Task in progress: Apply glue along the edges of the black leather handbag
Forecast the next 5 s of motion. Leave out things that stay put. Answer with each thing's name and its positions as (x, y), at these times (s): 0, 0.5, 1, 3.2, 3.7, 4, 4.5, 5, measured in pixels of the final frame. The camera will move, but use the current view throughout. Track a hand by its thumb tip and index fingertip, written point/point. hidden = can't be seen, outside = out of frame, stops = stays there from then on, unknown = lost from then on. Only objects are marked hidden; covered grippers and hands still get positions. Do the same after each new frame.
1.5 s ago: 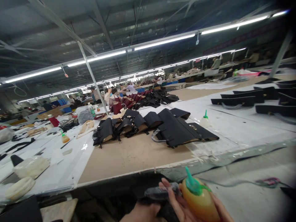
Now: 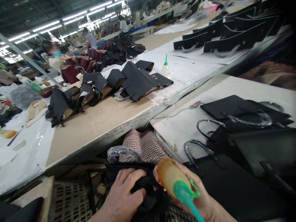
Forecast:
amber glue bottle with green nozzle: (173, 180) (190, 178) (170, 170) hidden (160, 168) (166, 164) (174, 157) (165, 150)
black leather handbag with gold clasp: (136, 188) (138, 188) (130, 192) (99, 188) (99, 190) (102, 188) (114, 185) (125, 176)
left hand: (139, 192)/(144, 193) (141, 184)/(146, 183) unknown
right hand: (173, 161)/(161, 171) (191, 163)/(174, 165) (173, 150)/(156, 159) unknown

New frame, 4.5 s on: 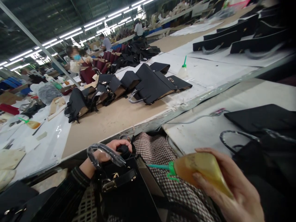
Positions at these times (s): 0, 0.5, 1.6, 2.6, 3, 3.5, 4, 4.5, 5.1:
amber glue bottle with green nozzle: (200, 173) (187, 162) (187, 165) (185, 165) (191, 182) (194, 184) (198, 188) (203, 170) (186, 170)
black leather handbag with gold clasp: (127, 191) (138, 183) (139, 185) (139, 186) (138, 188) (138, 189) (137, 184) (139, 177) (138, 184)
left hand: (126, 159)/(130, 151) (139, 154)/(143, 150) (139, 155)/(144, 151) (140, 157)/(144, 152) (138, 158)/(144, 153) (138, 158)/(144, 154) (138, 158)/(141, 153) (131, 174)/(144, 176) (130, 192)/(148, 194)
right hand: (195, 171)/(199, 153) (182, 164)/(186, 148) (181, 167)/(183, 150) (180, 169)/(180, 150) (187, 187)/(182, 165) (190, 189)/(185, 165) (191, 192)/(189, 173) (199, 168)/(203, 159) (180, 171)/(182, 160)

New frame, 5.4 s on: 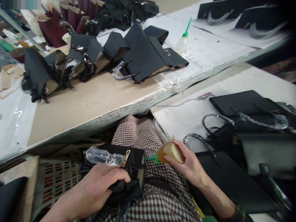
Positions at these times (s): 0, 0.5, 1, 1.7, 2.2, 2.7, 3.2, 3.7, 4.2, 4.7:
amber glue bottle with green nozzle: (170, 154) (167, 153) (167, 156) (170, 158) (168, 164) (174, 175) (177, 180) (182, 179) (183, 178) (200, 165)
black leather handbag with gold clasp: (118, 173) (118, 175) (116, 177) (114, 180) (115, 179) (115, 180) (115, 179) (115, 177) (116, 178) (97, 163)
left hand: (109, 181)/(128, 182) (111, 184)/(128, 186) (104, 196)/(127, 197) (103, 197)/(126, 201) (104, 197)/(126, 200) (102, 196)/(125, 200) (101, 195)/(125, 196) (101, 192)/(122, 194) (102, 189)/(122, 192) (83, 137)/(81, 132)
right hand: (164, 155)/(168, 143) (163, 153)/(167, 143) (163, 155)/(166, 146) (166, 154)/(168, 149) (164, 158)/(163, 157) (171, 168)/(168, 166) (173, 175)/(169, 169) (181, 172)/(174, 169) (182, 173)/(177, 166) (202, 160)/(182, 155)

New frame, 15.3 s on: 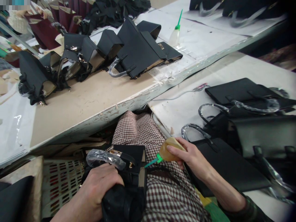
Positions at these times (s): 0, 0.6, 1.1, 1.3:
amber glue bottle with green nozzle: (172, 150) (177, 164) (179, 164) (174, 158)
right hand: (167, 145)/(168, 146) (173, 158)/(169, 158) (174, 159)/(172, 158) (170, 154)/(172, 151)

